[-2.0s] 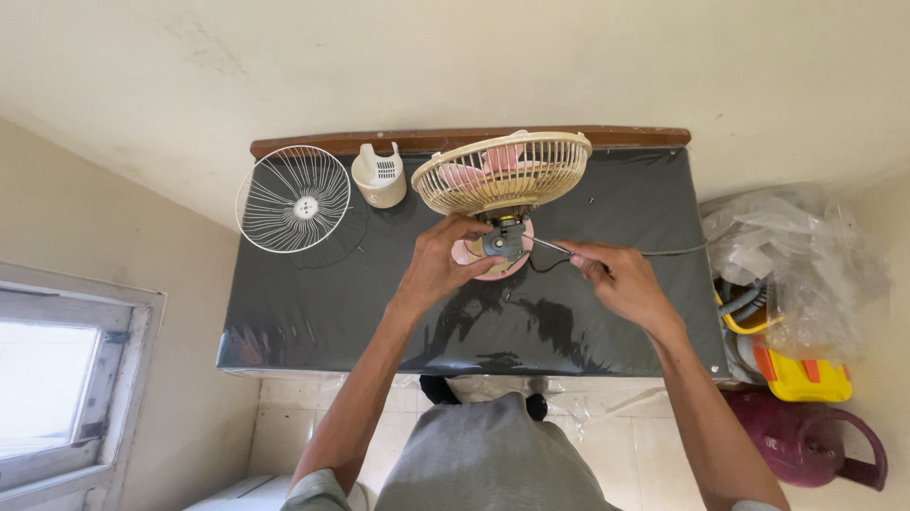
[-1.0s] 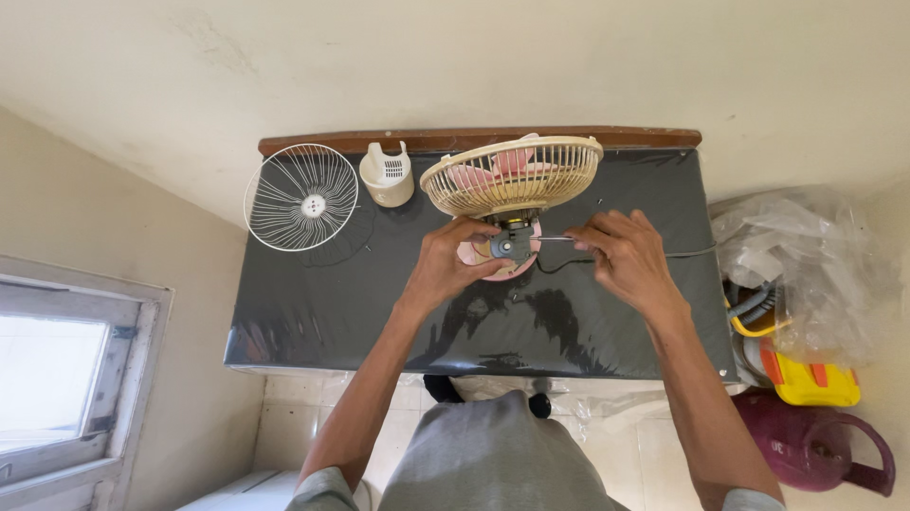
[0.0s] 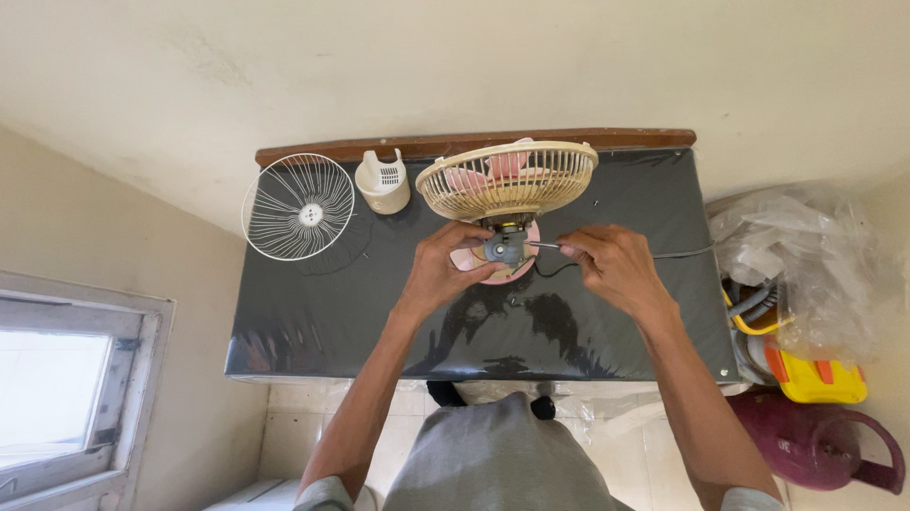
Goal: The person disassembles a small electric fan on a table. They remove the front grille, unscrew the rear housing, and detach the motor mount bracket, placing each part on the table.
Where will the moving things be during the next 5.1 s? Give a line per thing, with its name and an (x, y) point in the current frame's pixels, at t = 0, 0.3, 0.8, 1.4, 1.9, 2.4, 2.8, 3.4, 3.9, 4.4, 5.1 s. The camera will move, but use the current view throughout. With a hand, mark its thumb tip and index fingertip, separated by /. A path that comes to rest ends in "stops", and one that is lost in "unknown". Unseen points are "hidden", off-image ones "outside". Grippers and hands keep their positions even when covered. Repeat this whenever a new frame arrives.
purple-handled screwdriver: (569, 247) (558, 256) (561, 263) (557, 267) (557, 269) (555, 269) (555, 270) (551, 270) (551, 270) (555, 284) (546, 282)
right hand: (568, 245)/(558, 243) (549, 258)/(552, 255) (550, 260)/(549, 253) (549, 267)/(548, 260) (549, 270)/(549, 264) (545, 266)/(541, 257) (549, 271)/(545, 258) (541, 269)/(535, 261) (540, 268)/(536, 260) (546, 283)/(546, 273) (536, 276)/(532, 266)

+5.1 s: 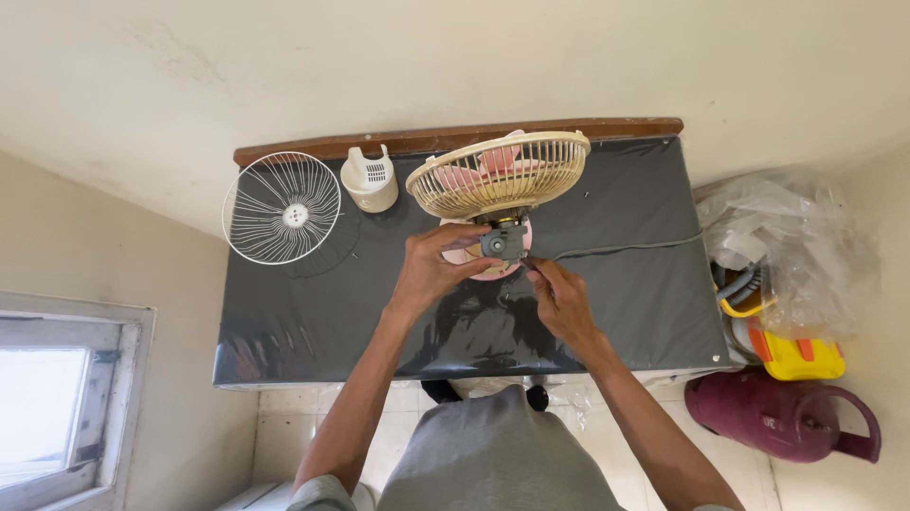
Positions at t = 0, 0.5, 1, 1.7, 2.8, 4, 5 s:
purple-handled screwdriver: (540, 274) (560, 258) (551, 253) (570, 249) (409, 281) (388, 233) (460, 294)
gray plastic motor bracket cover: (502, 244) (502, 240) (505, 242) (513, 247) (358, 285) (361, 244) (369, 242)
left hand: (493, 265)/(485, 227) (493, 264)/(485, 226) (497, 263)/(488, 226) (509, 274)/(499, 234) (344, 312)/(322, 285) (341, 249)/(337, 239) (362, 261)/(362, 251)
right hand: (530, 269)/(526, 258) (554, 260)/(552, 249) (540, 251)/(540, 240) (538, 261)/(537, 249) (383, 294)/(385, 266) (372, 243)/(380, 233) (449, 299)/(451, 288)

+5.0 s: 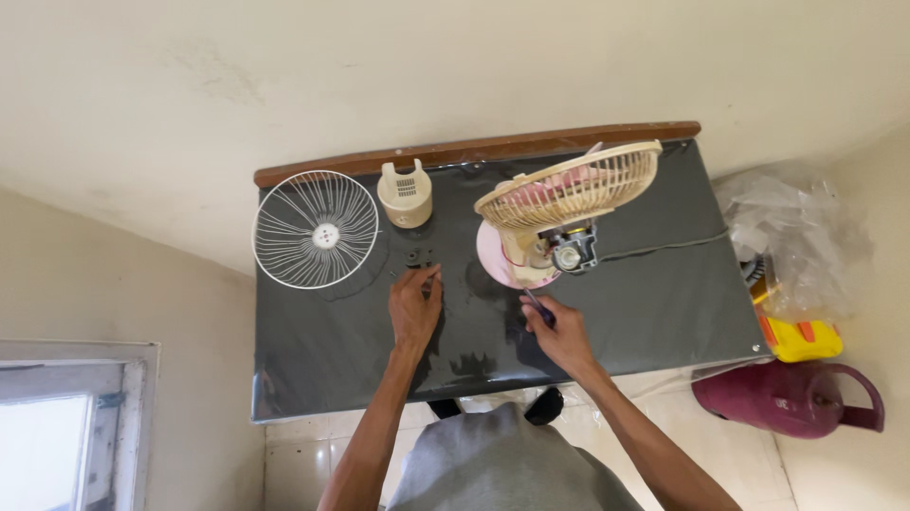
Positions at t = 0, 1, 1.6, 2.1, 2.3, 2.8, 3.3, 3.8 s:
purple-handled screwdriver: (536, 304) (626, 270) (616, 260) (622, 254) (626, 255) (622, 260) stops
left hand: (438, 277)/(436, 266) (551, 252)/(554, 246) (551, 247)/(559, 255) (550, 247)/(558, 252) (549, 245)/(560, 250) (553, 250)/(545, 250) stops
right hand: (527, 309)/(524, 299) (622, 273)/(613, 252) (604, 261)/(601, 242) (616, 258)/(604, 243) (618, 259)/(606, 244) (607, 263)/(603, 243) (593, 260)/(592, 245) (585, 260)/(583, 247)

